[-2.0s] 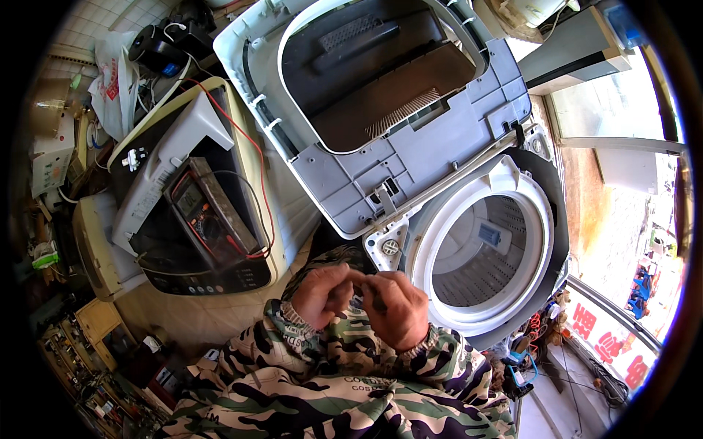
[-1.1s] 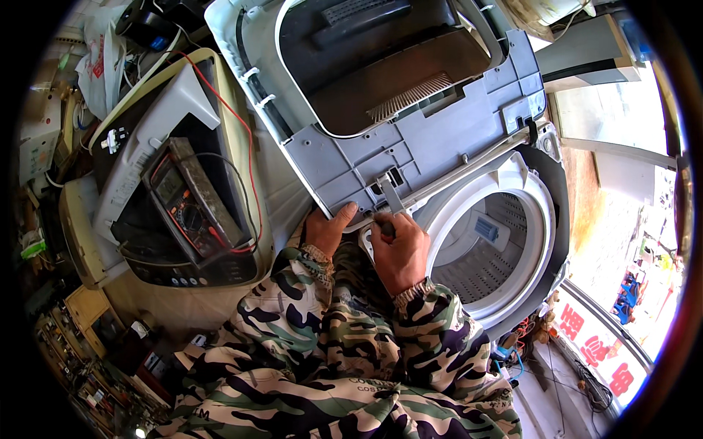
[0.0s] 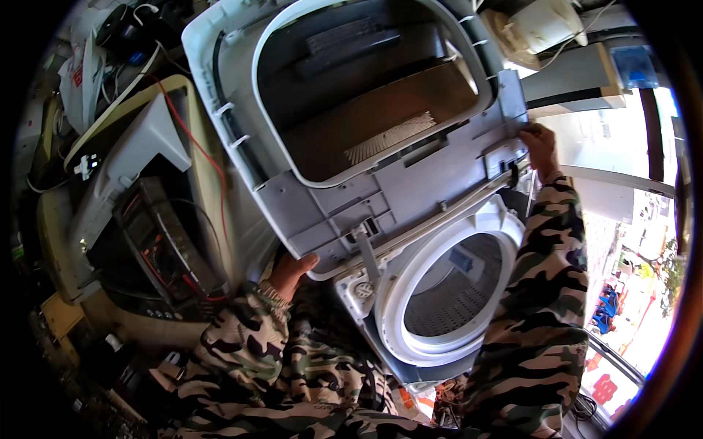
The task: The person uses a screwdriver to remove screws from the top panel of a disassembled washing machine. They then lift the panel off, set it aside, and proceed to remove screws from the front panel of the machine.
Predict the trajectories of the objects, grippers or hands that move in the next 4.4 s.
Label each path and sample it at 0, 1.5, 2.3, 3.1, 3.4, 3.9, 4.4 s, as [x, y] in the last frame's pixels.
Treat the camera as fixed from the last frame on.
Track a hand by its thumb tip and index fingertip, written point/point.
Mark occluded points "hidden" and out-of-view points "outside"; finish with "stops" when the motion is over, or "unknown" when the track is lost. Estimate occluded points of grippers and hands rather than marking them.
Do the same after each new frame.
grey washing machine top panel: [370, 125] [369, 128] [344, 135] [330, 141] stops
orange-handled screwdriver: hidden hidden [356, 274] [355, 276] [354, 275] [401, 285] [404, 288]
left hand: [313, 256]/[318, 242] [328, 265]/[324, 247] [332, 264]/[333, 252] [336, 265]/[340, 255] stops
right hand: [522, 133]/[521, 128] [522, 139]/[522, 140] [344, 267]/[344, 259] [348, 269]/[348, 266] [349, 265]/[349, 265] [344, 268]/[348, 270] [340, 262]/[351, 267]

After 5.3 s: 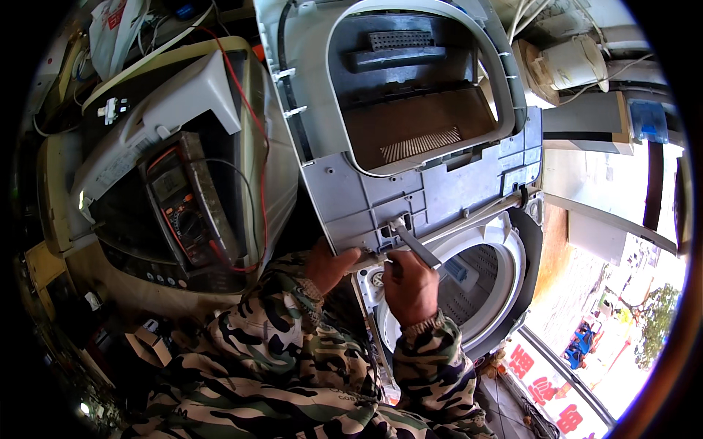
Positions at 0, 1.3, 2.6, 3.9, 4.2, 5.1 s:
left hand: [359, 254]/[358, 239] [363, 259]/[357, 241] [357, 253]/[349, 239] [339, 246]/[337, 243] [343, 248]/[337, 240] [348, 246]/[339, 238]
right hand: [393, 265]/[396, 257] [533, 173]/[531, 161] [530, 170]/[532, 158] [528, 163]/[532, 151] [535, 168]/[535, 162] [535, 169]/[537, 161]

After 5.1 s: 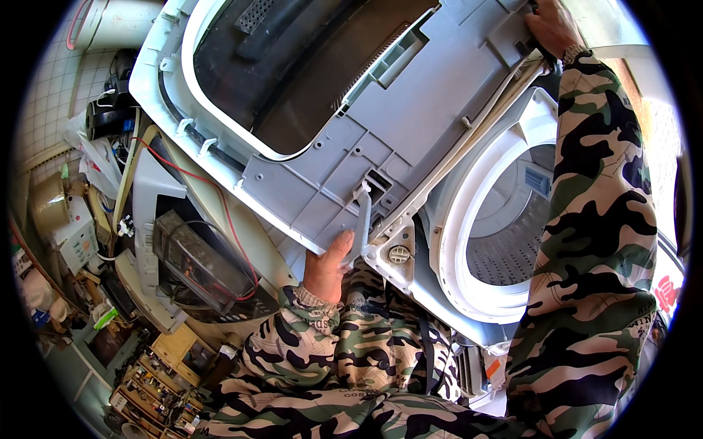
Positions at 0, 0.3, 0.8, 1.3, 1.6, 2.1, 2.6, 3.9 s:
grey washing machine top panel: [343, 68] [340, 67] [345, 66] [340, 66] [337, 66] [345, 67] [346, 69] [320, 70]
orange-handled screwdriver: hidden hidden [668, 159] [445, 353] [444, 349] [362, 275] [299, 211] [131, 251]
left hand: [344, 232]/[342, 223] [339, 231]/[341, 226] [351, 226]/[349, 220] [355, 222]/[355, 220] [354, 220]/[356, 212] [365, 221]/[367, 211] [350, 210]/[352, 196] [304, 181]/[318, 182]
right hand: [541, 14]/[536, 3] [534, 14]/[535, 7] [648, 131]/[651, 144] [457, 363]/[485, 367] [422, 323]/[423, 321] [368, 233]/[378, 235] [288, 205]/[295, 199] [64, 307]/[94, 238]

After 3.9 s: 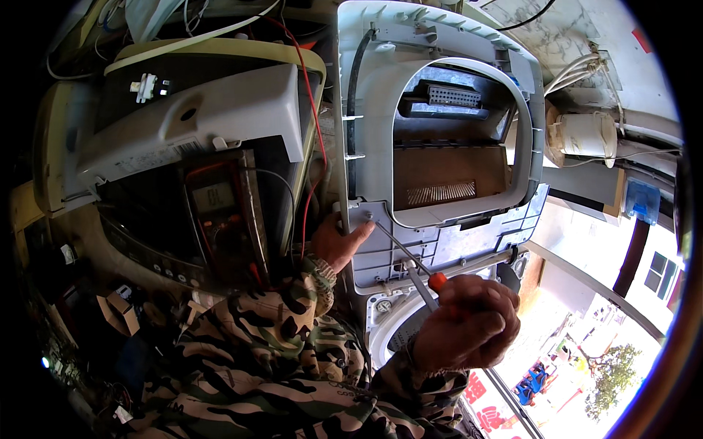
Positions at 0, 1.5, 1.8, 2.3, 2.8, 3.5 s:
orange-handled screwdriver: [433, 278] [394, 273] [423, 271] [412, 278] stops
right hand: [502, 326]/[486, 286] [397, 299]/[411, 288] [438, 291]/[455, 287] [417, 297]/[438, 289] [413, 311]/[434, 298] [419, 312]/[431, 291]

